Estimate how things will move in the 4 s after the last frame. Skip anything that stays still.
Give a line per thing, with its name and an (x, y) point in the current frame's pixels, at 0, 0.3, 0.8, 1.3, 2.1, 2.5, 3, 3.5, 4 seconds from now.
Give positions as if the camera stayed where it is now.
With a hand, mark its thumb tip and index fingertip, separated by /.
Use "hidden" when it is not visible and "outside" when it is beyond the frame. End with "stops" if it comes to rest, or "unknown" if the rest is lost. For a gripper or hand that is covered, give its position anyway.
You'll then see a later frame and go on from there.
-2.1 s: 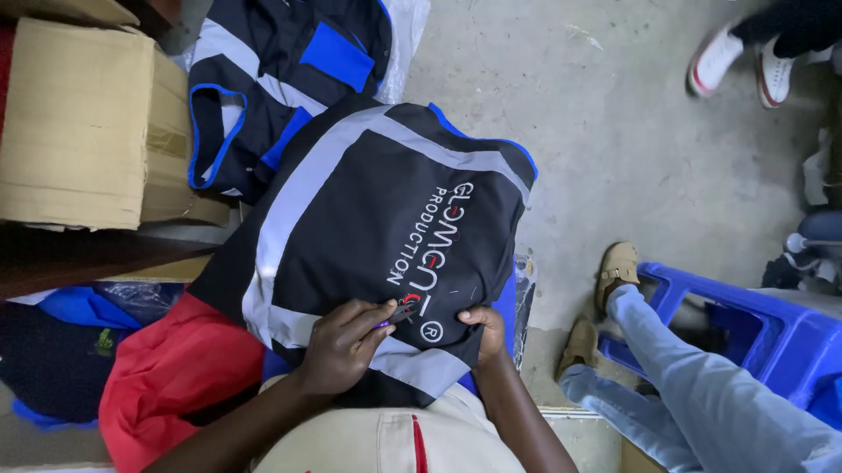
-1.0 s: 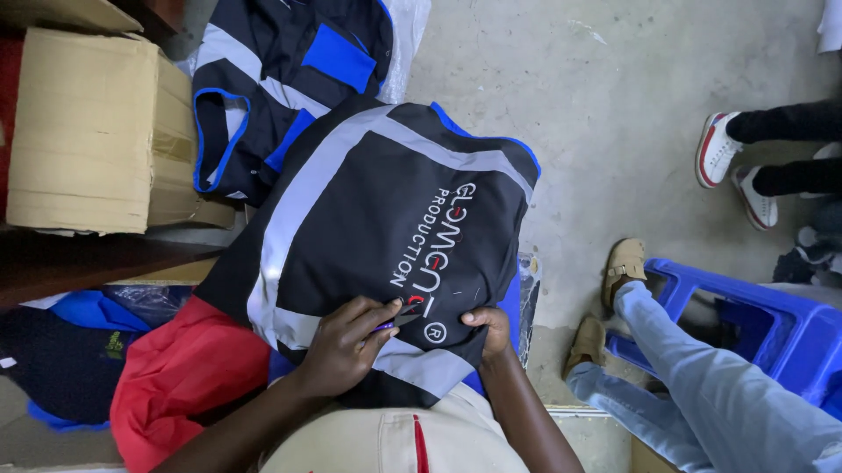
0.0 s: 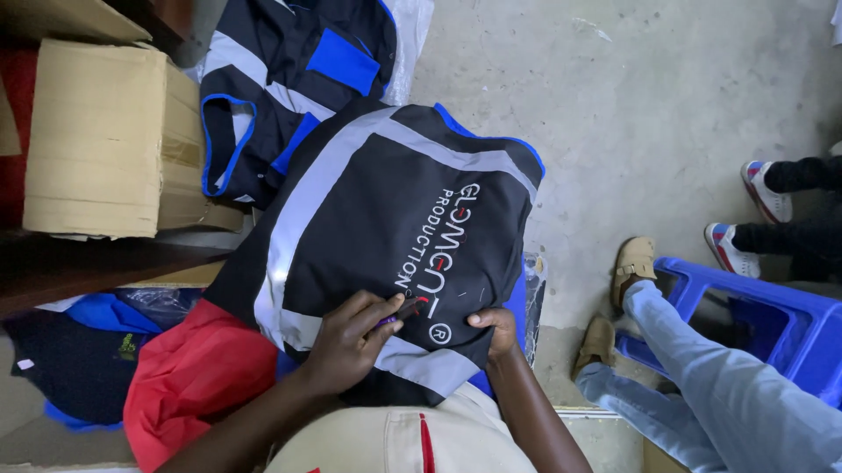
purple thread snips: (400, 314) (393, 317) (367, 314) (378, 316) (410, 315) (416, 312) (411, 307) (418, 315) (381, 297)
left hand: (398, 324)/(402, 296) (394, 325)/(393, 295) (403, 319)/(393, 276) (407, 314)/(408, 321) (412, 325)/(414, 295) (417, 316)/(423, 292) (414, 311)/(417, 285) (422, 320)/(430, 297) (400, 303)/(403, 279)
right hand: (472, 319)/(447, 286) (470, 317)/(443, 287) (471, 322)/(446, 284) (472, 323)/(446, 285) (469, 323)/(443, 286) (468, 324)/(445, 290) (464, 323)/(445, 290) (485, 290)/(454, 281) (466, 287)/(456, 269)

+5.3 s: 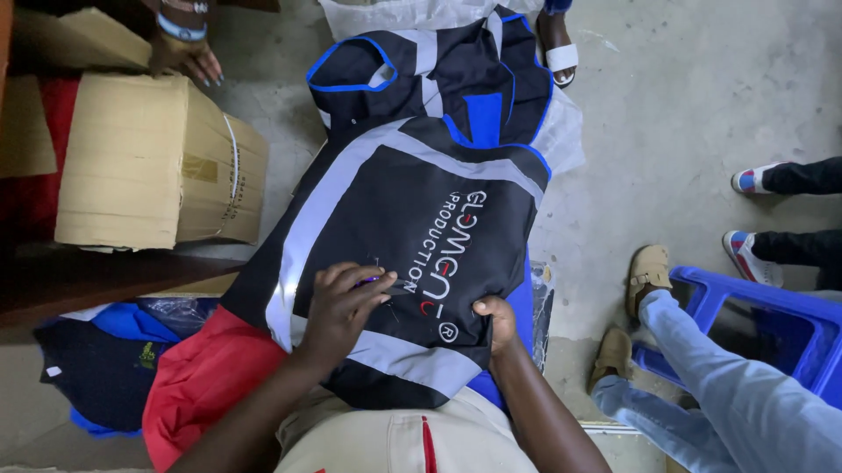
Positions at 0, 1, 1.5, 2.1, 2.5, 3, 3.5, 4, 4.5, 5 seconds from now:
purple thread snips: (379, 281) (394, 291) (383, 286) (377, 287) (384, 293) (381, 293) (387, 289) (393, 289) (384, 289) (390, 296)

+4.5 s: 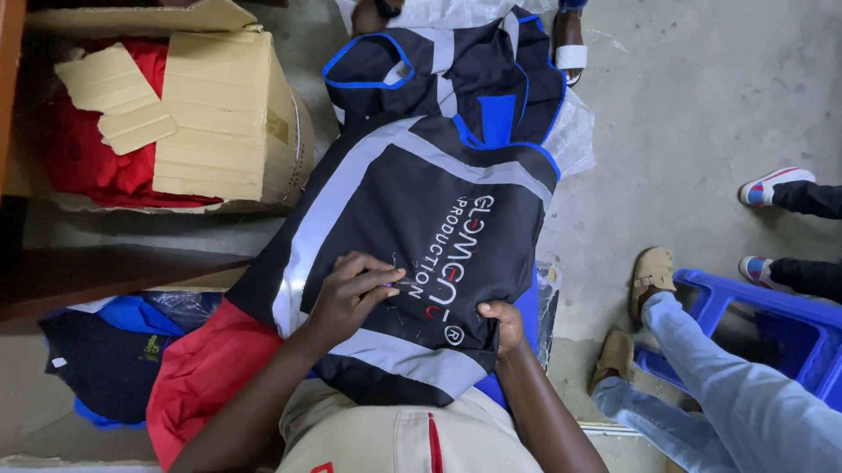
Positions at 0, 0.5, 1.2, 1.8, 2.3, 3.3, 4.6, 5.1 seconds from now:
purple thread snips: (393, 285) (399, 293) (396, 279) (404, 278) (400, 276) (408, 293) (413, 280) (418, 278)
left hand: (395, 290)/(403, 273) (398, 297)/(403, 278) (401, 285)/(407, 263) (409, 282)/(414, 266) (411, 280)/(415, 261) (421, 299)/(420, 277) (416, 284)/(421, 267) (417, 282)/(425, 271)
right hand: (478, 310)/(456, 286) (477, 306)/(454, 284) (475, 327)/(458, 293) (477, 334)/(460, 291) (473, 333)/(455, 290) (477, 349)/(465, 313) (470, 349)/(460, 316) (471, 342)/(463, 307)

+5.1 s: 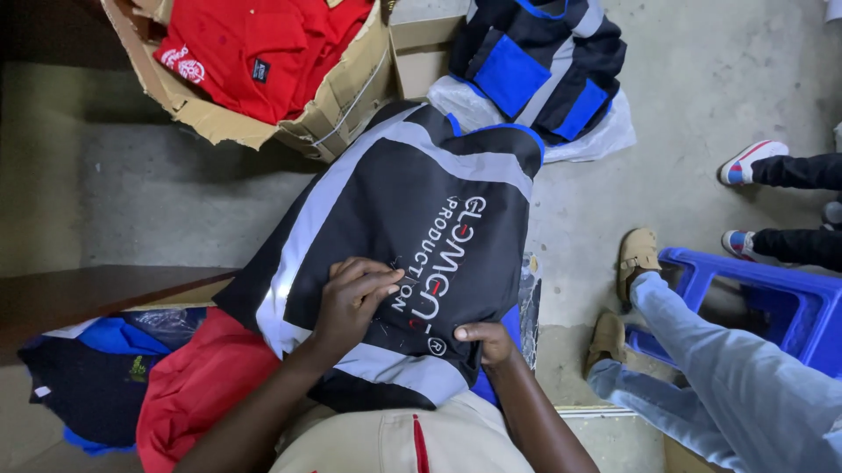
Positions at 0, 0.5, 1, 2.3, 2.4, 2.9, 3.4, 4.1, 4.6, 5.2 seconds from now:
left hand: (396, 286)/(402, 275) (402, 296)/(408, 278) (399, 291)/(404, 271) (401, 285)/(410, 273) (403, 288)/(409, 270) (423, 294)/(418, 273) (423, 291)/(422, 273) (421, 292)/(424, 278) (425, 287)/(423, 268) (413, 278)/(414, 260)
right hand: (457, 341)/(447, 307) (440, 305)/(441, 278) (457, 319)/(446, 282) (456, 323)/(447, 285) (454, 322)/(445, 278) (453, 325)/(447, 282) stops

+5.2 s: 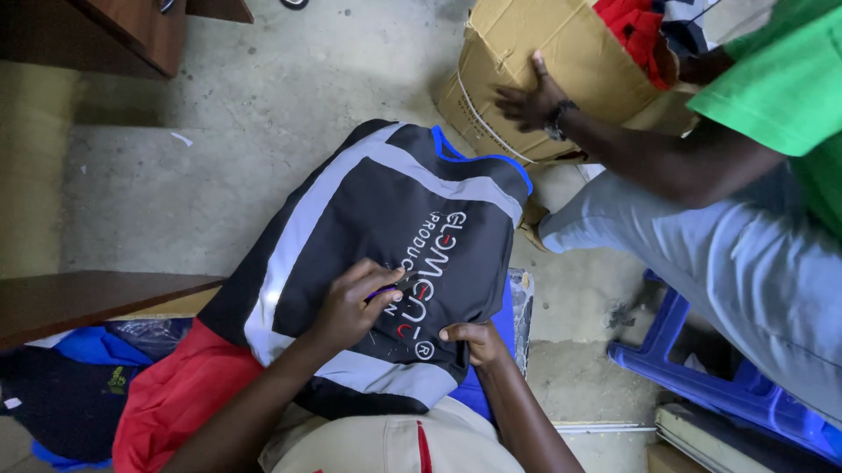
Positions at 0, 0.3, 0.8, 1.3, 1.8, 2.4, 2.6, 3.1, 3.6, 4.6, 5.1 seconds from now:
purple thread snips: (388, 288) (401, 283) (389, 297) (374, 293) (368, 275) (384, 274) (387, 271) (384, 271) (385, 268) (386, 254) (386, 251)
left hand: (404, 292)/(406, 274) (407, 286)/(414, 275) (401, 300)/(408, 282) (390, 296)/(389, 275) (382, 286)/(388, 269) (384, 280)/(389, 264) (390, 275)/(395, 263) (386, 274)/(391, 259) (388, 272)/(391, 253) (391, 259)/(396, 243) (390, 257)/(394, 240)
right hand: (441, 337)/(437, 300) (442, 334)/(438, 301) (443, 281)/(444, 266) (428, 282)/(425, 268) (433, 285)/(424, 269) (434, 290)/(425, 274) (433, 290)/(423, 278) (433, 293)/(422, 279) (435, 302)/(429, 278) stops

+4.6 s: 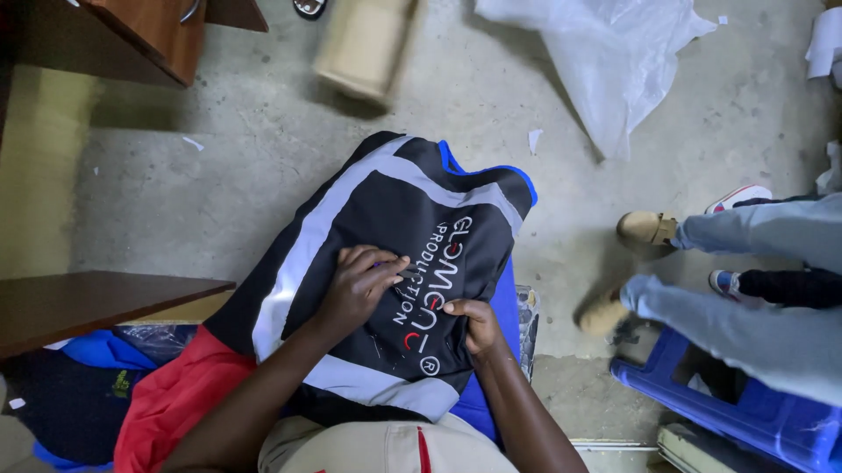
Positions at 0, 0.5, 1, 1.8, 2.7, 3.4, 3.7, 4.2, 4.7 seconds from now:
black safety vest with embroidered logo: (380, 279) (379, 277) (381, 278) (381, 277) (369, 294) (386, 284) stops
purple thread snips: (399, 273) (398, 271) (401, 269) (390, 275) (315, 408) (408, 296) (402, 289) stops
left hand: (403, 279)/(408, 263) (402, 276)/(407, 260) (403, 272)/(410, 262) (396, 279)/(402, 260) (335, 415)/(326, 418) (413, 304)/(420, 273) (408, 298)/(411, 273) stops
right hand: (445, 323)/(437, 293) (444, 324)/(437, 295) (444, 326)/(437, 295) (449, 304)/(440, 284) (416, 316)/(414, 284) (444, 316)/(438, 295) (446, 317)/(435, 294) (446, 324)/(437, 296) (448, 330)/(440, 303)

